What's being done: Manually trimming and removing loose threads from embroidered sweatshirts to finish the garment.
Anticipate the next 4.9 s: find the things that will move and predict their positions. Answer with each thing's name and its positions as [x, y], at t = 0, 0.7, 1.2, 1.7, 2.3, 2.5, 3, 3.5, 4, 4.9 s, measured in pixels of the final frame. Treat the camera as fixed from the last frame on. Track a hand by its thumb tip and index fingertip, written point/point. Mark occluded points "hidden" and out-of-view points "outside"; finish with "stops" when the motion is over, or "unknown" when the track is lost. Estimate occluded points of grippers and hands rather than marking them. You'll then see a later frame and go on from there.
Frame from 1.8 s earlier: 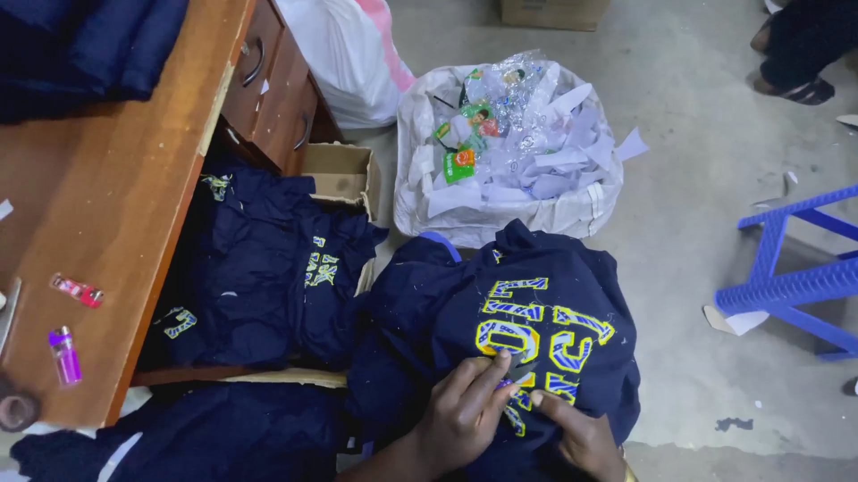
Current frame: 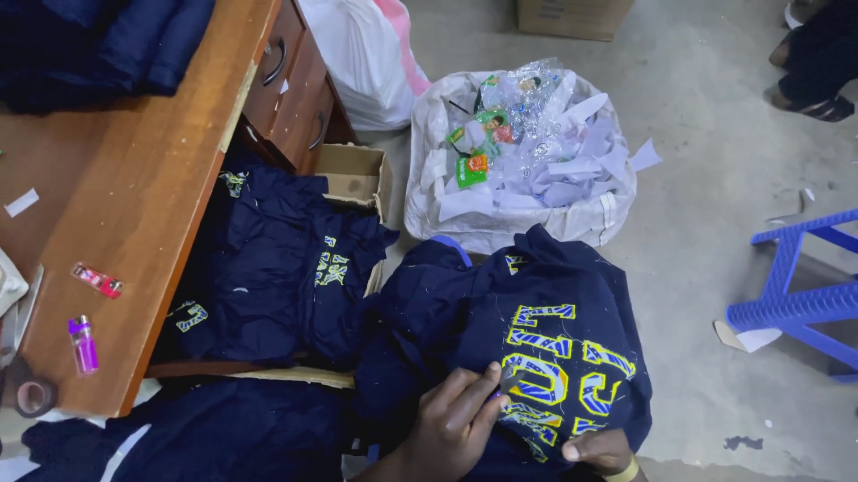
small thread snips with purple handle: [504, 384] [499, 381] [519, 383] [524, 365] [523, 362] [528, 362] [532, 365] [528, 363] [544, 375] [555, 370]
left hand: [504, 397]/[496, 365] [500, 392]/[493, 365] [515, 391]/[518, 363] [517, 373]/[525, 345] [521, 365]/[526, 338] [523, 368]/[531, 341] [523, 370]/[534, 343] [521, 375]/[524, 343] [538, 383]/[547, 355] [546, 374]/[558, 355]

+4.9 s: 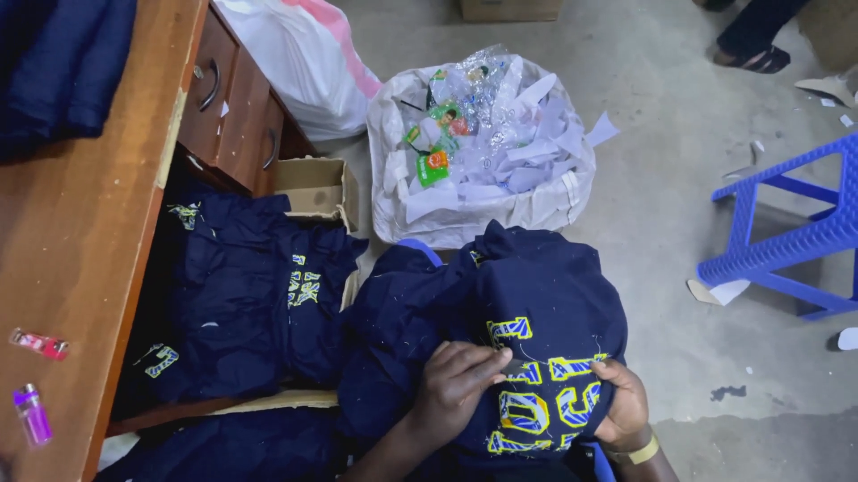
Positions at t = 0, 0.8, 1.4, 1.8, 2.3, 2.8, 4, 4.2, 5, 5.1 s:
small thread snips with purple handle: [509, 368] [517, 369] [552, 450] [528, 399] [481, 371] [485, 377] [481, 380] [487, 383] [504, 379] [506, 379]
left hand: [503, 372]/[508, 353] [512, 368]/[521, 352] [545, 460]/[556, 433] [518, 411]/[525, 387] [477, 378]/[480, 355] [485, 379]/[488, 355] [483, 390]/[472, 362] [485, 396]/[475, 371] [493, 381]/[505, 367] [496, 382]/[505, 369]
right hand: [592, 364]/[564, 353] [584, 367]/[561, 354] [541, 392]/[539, 396] [570, 358]/[538, 363] [572, 369]/[534, 353] [574, 376]/[536, 359] [573, 377]/[539, 353] [572, 375]/[539, 352] [562, 381]/[539, 362] [565, 385]/[535, 368]

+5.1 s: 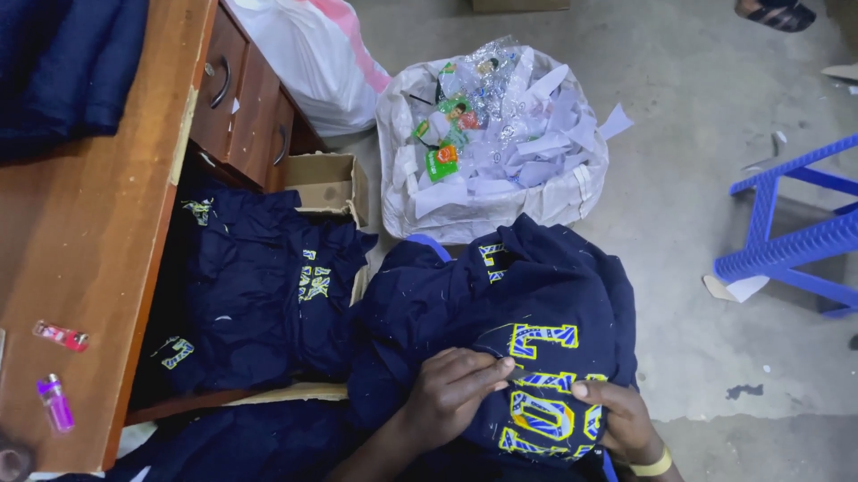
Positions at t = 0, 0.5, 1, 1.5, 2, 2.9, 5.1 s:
small thread snips with purple handle: [512, 375] [500, 378] [502, 378] [511, 377] [521, 379] [515, 375] [489, 372]
left hand: [502, 378]/[511, 365] [494, 384]/[495, 360] [491, 380]/[500, 367] [510, 382]/[514, 357] [505, 381]/[524, 369] [508, 381]/[516, 355] [489, 380]/[485, 356]
right hand: [573, 381]/[542, 364] [577, 361]/[546, 358] [582, 361]/[550, 357] [565, 365]/[551, 352] [571, 360]/[550, 352] [570, 370]/[549, 351] unknown

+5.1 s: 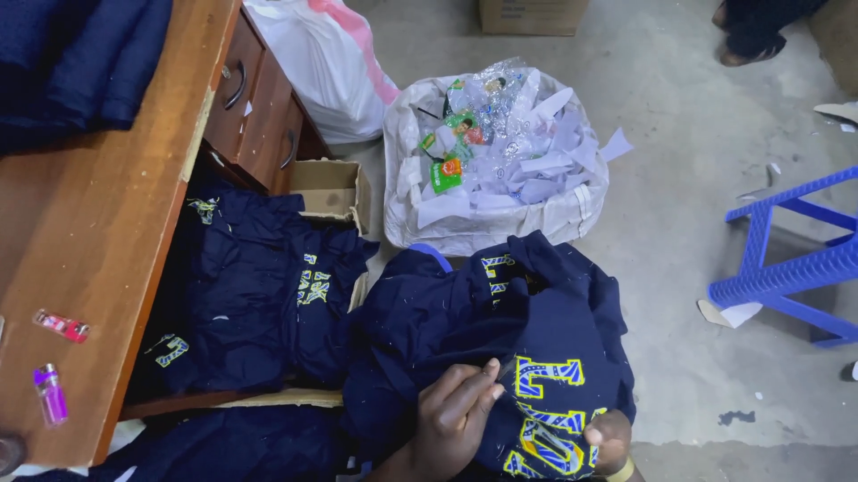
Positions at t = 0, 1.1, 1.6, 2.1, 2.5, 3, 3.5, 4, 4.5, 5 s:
small thread snips with purple handle: [499, 379] [498, 368] [501, 368] [507, 388] [504, 384] [528, 402] [512, 393] [528, 384] [522, 375] [520, 373]
left hand: [498, 387]/[495, 363] [494, 372]/[504, 351] [492, 367]/[508, 353] [503, 398]/[501, 369] [504, 397]/[498, 364] [520, 406]/[520, 382] [504, 384]/[511, 369] [519, 389]/[529, 367] [512, 379]/[520, 360] [509, 379]/[521, 363]

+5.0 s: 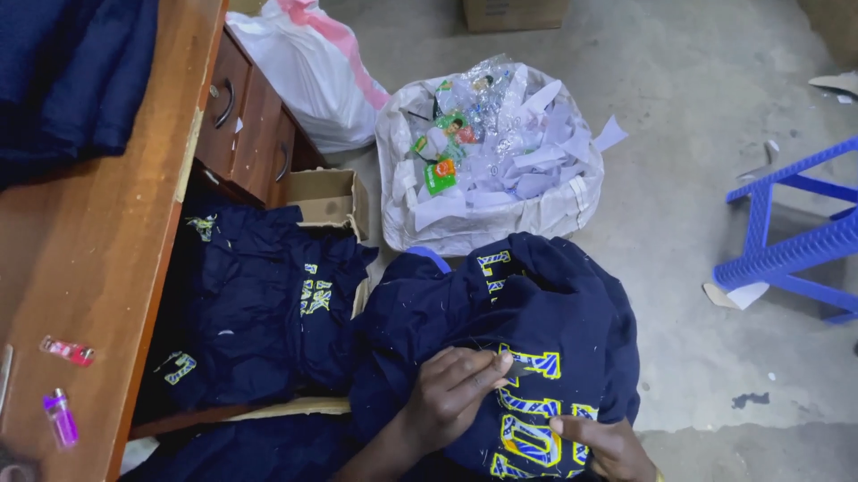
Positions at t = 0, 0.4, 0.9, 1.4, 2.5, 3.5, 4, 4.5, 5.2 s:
small thread snips with purple handle: [509, 371] [500, 376] [501, 379] [499, 379] [518, 369] [494, 377] [519, 388] [519, 390] [515, 379]
left hand: [499, 378]/[509, 361] [494, 380]/[499, 361] [489, 379]/[502, 364] [493, 382]/[498, 364] [502, 373]/[515, 353] [488, 379]/[493, 362] [514, 396]/[516, 370] [515, 395]/[520, 371] [506, 385]/[516, 364]
right hand: [550, 410]/[546, 380] [569, 418]/[537, 381] [570, 412]/[542, 378] [576, 421]/[544, 378] [549, 409]/[545, 371] [578, 391]/[548, 376] [560, 360]/[550, 338] [564, 361]/[557, 334] [561, 368]/[557, 335]

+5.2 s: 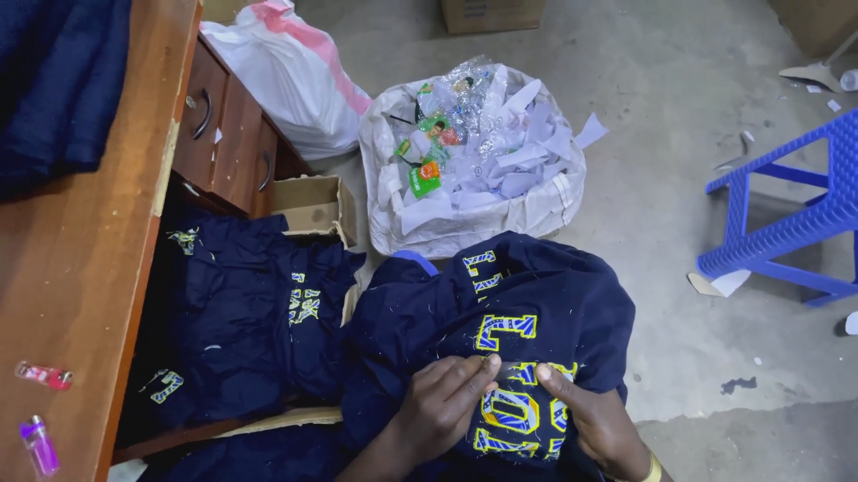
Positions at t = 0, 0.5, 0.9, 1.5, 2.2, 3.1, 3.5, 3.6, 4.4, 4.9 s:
small thread snips with purple handle: [497, 376] [499, 381] [502, 380] [504, 384] [498, 385] [502, 400] [505, 398] [506, 397] [513, 418] [482, 384]
left hand: [489, 383]/[496, 361] [495, 388]/[496, 363] [492, 387]/[497, 368] [503, 390]/[502, 367] [491, 391]/[493, 364] [495, 405]/[498, 382] [497, 406]/[506, 384] [496, 407]/[505, 385] [505, 421]/[507, 396] [480, 391]/[482, 368]
right hand: [542, 361]/[538, 329] [547, 362]/[540, 331] [549, 361]/[532, 333] [566, 351]/[539, 340] [549, 378]/[528, 348] [554, 351]/[532, 347] [558, 382]/[551, 348] [555, 352]/[541, 333] [548, 386]/[530, 358] [544, 356]/[517, 338]

